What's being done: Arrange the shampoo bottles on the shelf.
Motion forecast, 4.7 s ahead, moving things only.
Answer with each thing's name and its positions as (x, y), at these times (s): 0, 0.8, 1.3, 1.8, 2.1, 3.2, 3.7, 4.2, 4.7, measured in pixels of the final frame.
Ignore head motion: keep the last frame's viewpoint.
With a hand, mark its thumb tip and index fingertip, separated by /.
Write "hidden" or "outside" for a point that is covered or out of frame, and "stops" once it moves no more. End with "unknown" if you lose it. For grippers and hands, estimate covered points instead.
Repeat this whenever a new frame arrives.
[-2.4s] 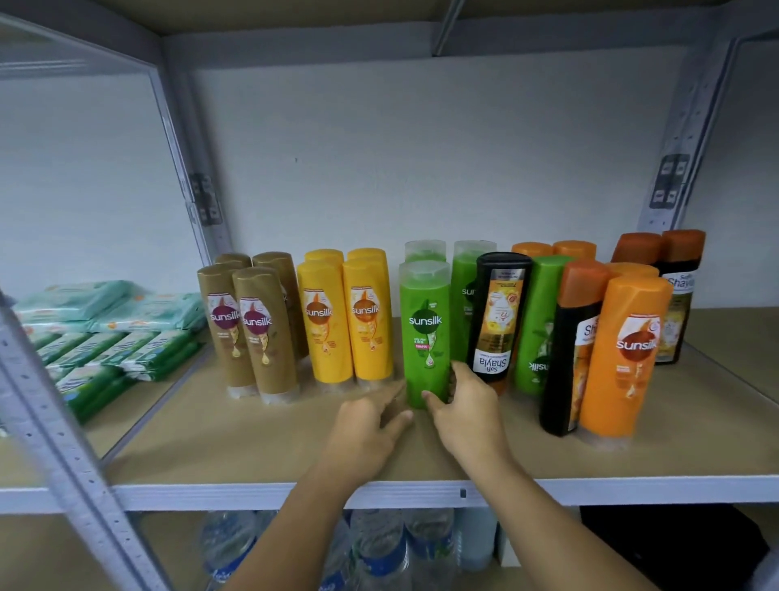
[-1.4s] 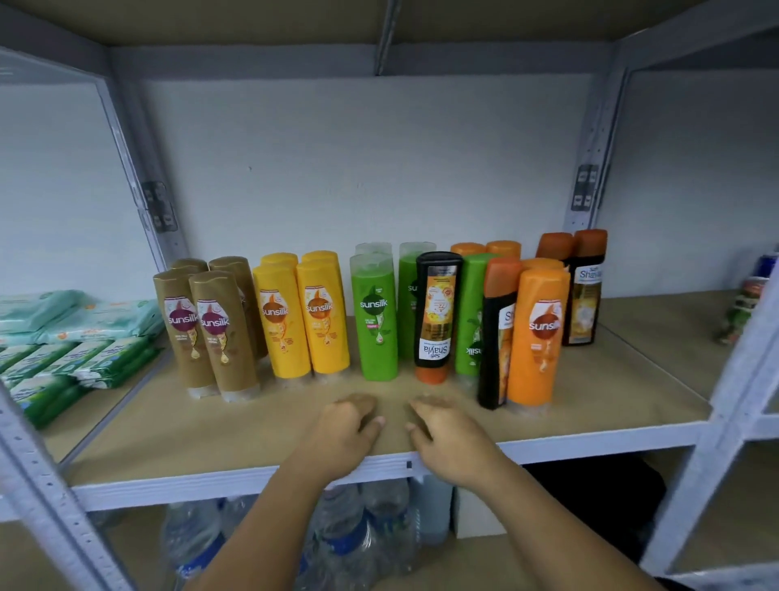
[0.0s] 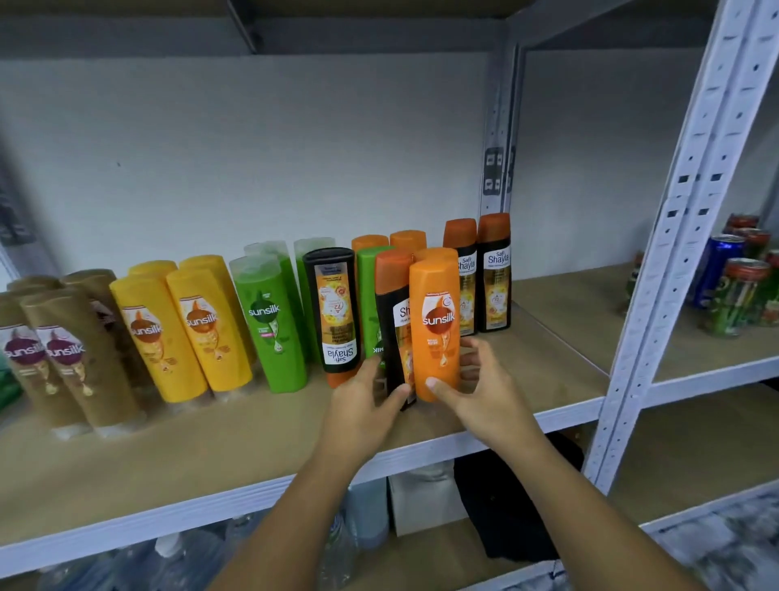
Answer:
black Shayla bottle with orange cap: (396, 329) (392, 357) (490, 355) (497, 317) (488, 304) (472, 294) stops
left hand: (409, 384)/(387, 351) (391, 417)/(388, 374) (445, 421)/(437, 389) (415, 411)/(404, 402) (409, 400)/(400, 403) (392, 418)/(375, 430) (351, 443)/(333, 454) (323, 409)/(320, 387) (353, 357)/(315, 331)
right hand: (427, 380)/(457, 339) (419, 409)/(431, 383) (472, 401)/(481, 373) (491, 353)/(496, 329) (487, 337)/(493, 315) (465, 391)/(474, 399) (416, 437)/(424, 447) (352, 418)/(362, 422) (352, 412)/(355, 403)

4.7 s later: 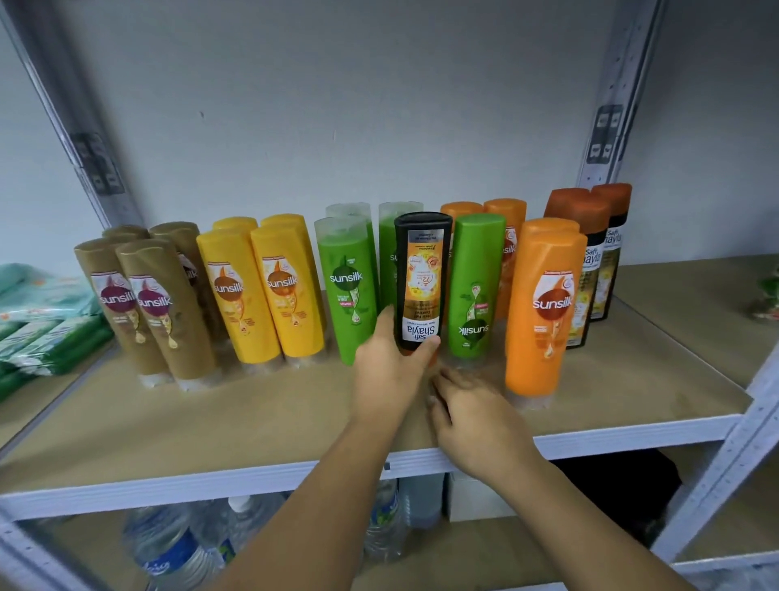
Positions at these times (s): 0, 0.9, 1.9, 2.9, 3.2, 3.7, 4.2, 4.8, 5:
black Shayla bottle with orange cap: (421, 283) (386, 347) (319, 373) (414, 336) (469, 346) (634, 354) (658, 304) (646, 286) (638, 280)
left hand: (437, 337)/(395, 305) (389, 408)/(363, 355) (288, 296)/(227, 263) (397, 378)/(395, 388) (429, 413)/(434, 423) (500, 411)/(482, 416) (500, 389)/(482, 400) (497, 386)/(474, 395) (498, 385)/(478, 393)
right hand: (433, 396)/(433, 386) (447, 363)/(479, 298) (381, 411)/(378, 374) (410, 388)/(422, 342) (462, 401)/(474, 353) (608, 408)/(615, 366) (646, 353)/(652, 323) (610, 340)/(641, 322) (606, 333)/(633, 317)

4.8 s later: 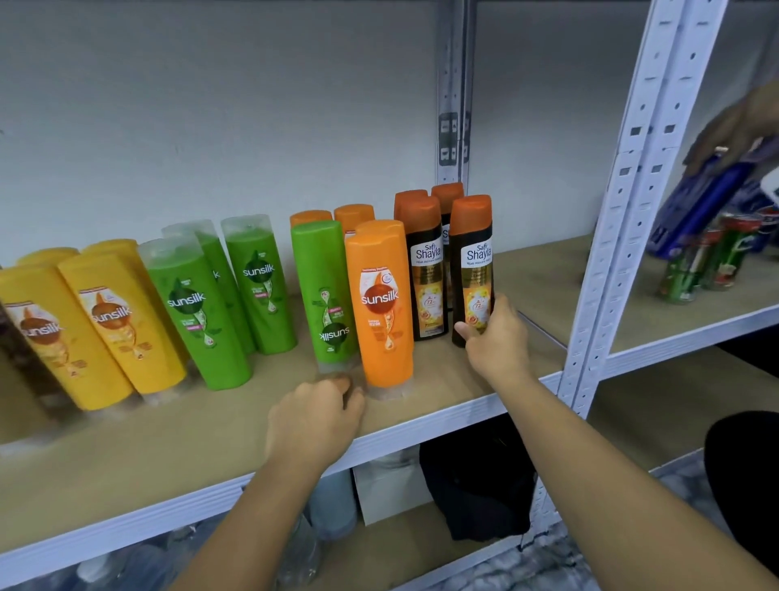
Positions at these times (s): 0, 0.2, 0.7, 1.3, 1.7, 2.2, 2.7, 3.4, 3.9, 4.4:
green Sunsilk bottle: (325, 297) (325, 297) (325, 297) (325, 297) (325, 297) (325, 295) (281, 321) (204, 363) (155, 375) (216, 357)
left hand: (357, 385)/(340, 398) (357, 383)/(343, 395) (355, 383)/(340, 397) (329, 422)/(322, 427) (311, 391)/(292, 356) (347, 355)/(319, 321) (311, 386)/(285, 361) (204, 429)/(198, 381) (128, 364)/(58, 309) (216, 345)/(209, 301)
right hand: (459, 324)/(483, 304) (456, 318)/(477, 301) (458, 318)/(475, 303) (424, 392)/(428, 393) (370, 385)/(399, 333) (374, 377)/(396, 324) (374, 393)/(388, 388) (229, 385)/(260, 309) (238, 399)/(238, 331) (247, 403)/(263, 349)

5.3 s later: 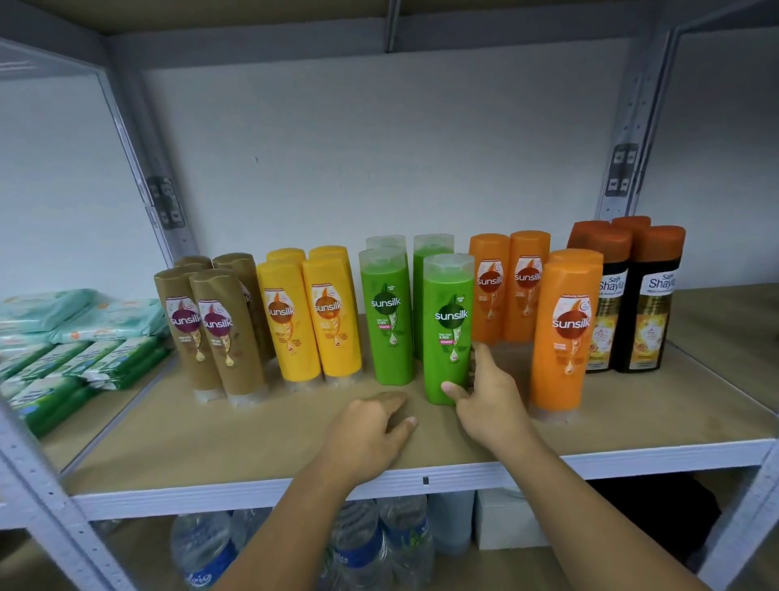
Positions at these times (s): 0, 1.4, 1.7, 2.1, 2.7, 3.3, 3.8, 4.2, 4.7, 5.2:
green Sunsilk bottle: (448, 329) (434, 315) stops
orange Sunsilk bottle: (565, 340) (565, 340) (565, 340) (566, 337) (522, 337) (507, 334) (499, 333) (497, 322) (497, 310) (496, 309)
orange Sunsilk bottle: (572, 256) (572, 256) (572, 256) (572, 256) (572, 256) (572, 256) (566, 319) (557, 316) (542, 308) (540, 306)
left hand: (413, 415)/(402, 404) (443, 443)/(423, 449) (480, 446)/(466, 441) (502, 427)/(489, 417) (521, 417)/(507, 381) (517, 405)/(497, 371) (502, 396)/(489, 369) (500, 380)/(484, 362) (503, 362)/(485, 358) (501, 361)/(485, 356)
right hand: (446, 388)/(458, 348) (470, 449)/(479, 443) (507, 455)/(520, 459) (547, 404)/(570, 390) (515, 395)/(537, 352) (559, 381)/(580, 365) (551, 372)/(585, 333) (547, 366)/(575, 329) (532, 352)/(558, 325) (531, 352)/(554, 323)

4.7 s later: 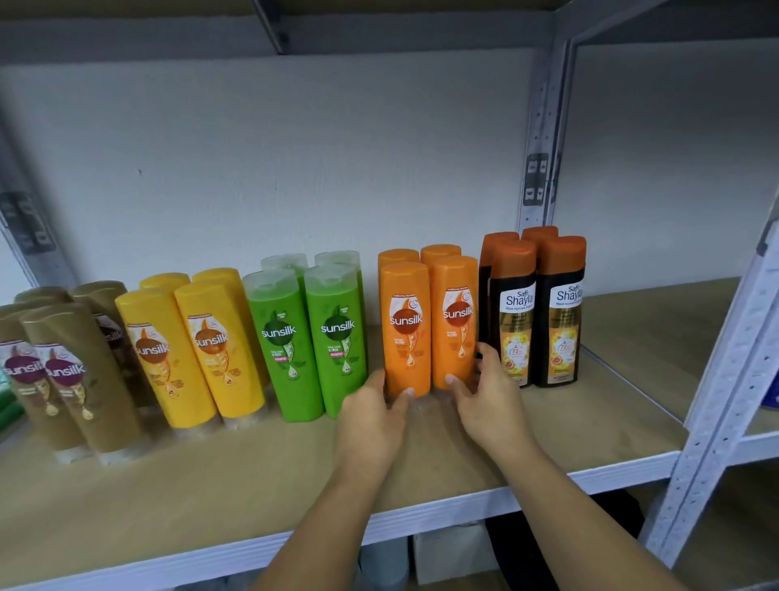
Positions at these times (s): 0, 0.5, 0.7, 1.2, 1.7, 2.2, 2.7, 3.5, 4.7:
left hand: (414, 389)/(398, 383) (412, 387)/(398, 381) (408, 399)/(394, 384) (477, 434)/(466, 406) (530, 403)/(513, 365) (530, 402)/(513, 363) (525, 419)/(506, 373) (356, 492)/(342, 454) (275, 449)/(266, 406)
right hand: (445, 375)/(473, 342) (444, 375)/(469, 341) (459, 387)/(474, 354) (534, 411)/(529, 399) (566, 375)/(578, 356) (564, 367)/(573, 347) (559, 378)/(568, 366) (385, 482)/(411, 493) (330, 426)/(339, 390)

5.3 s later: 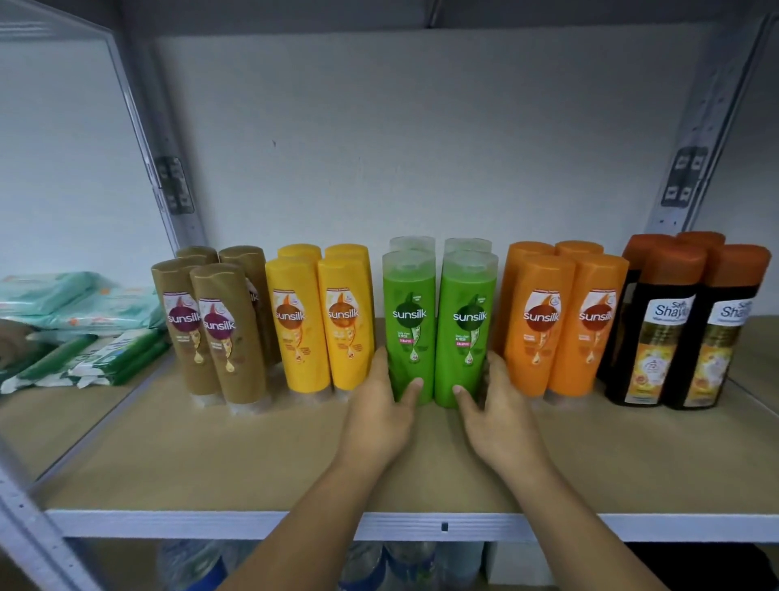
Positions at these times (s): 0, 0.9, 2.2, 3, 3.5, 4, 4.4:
left hand: (421, 380)/(404, 344) (394, 450)/(378, 447) (204, 394)/(165, 359) (202, 389)/(188, 356) (193, 388)/(192, 357) (199, 405)/(189, 384) (243, 404)/(245, 383)
right hand: (456, 388)/(472, 349) (421, 442)/(446, 437) (224, 408)/(249, 383) (238, 389)/(256, 377) (241, 385)/(258, 378) (237, 403)/(264, 364) (308, 406)/(320, 379)

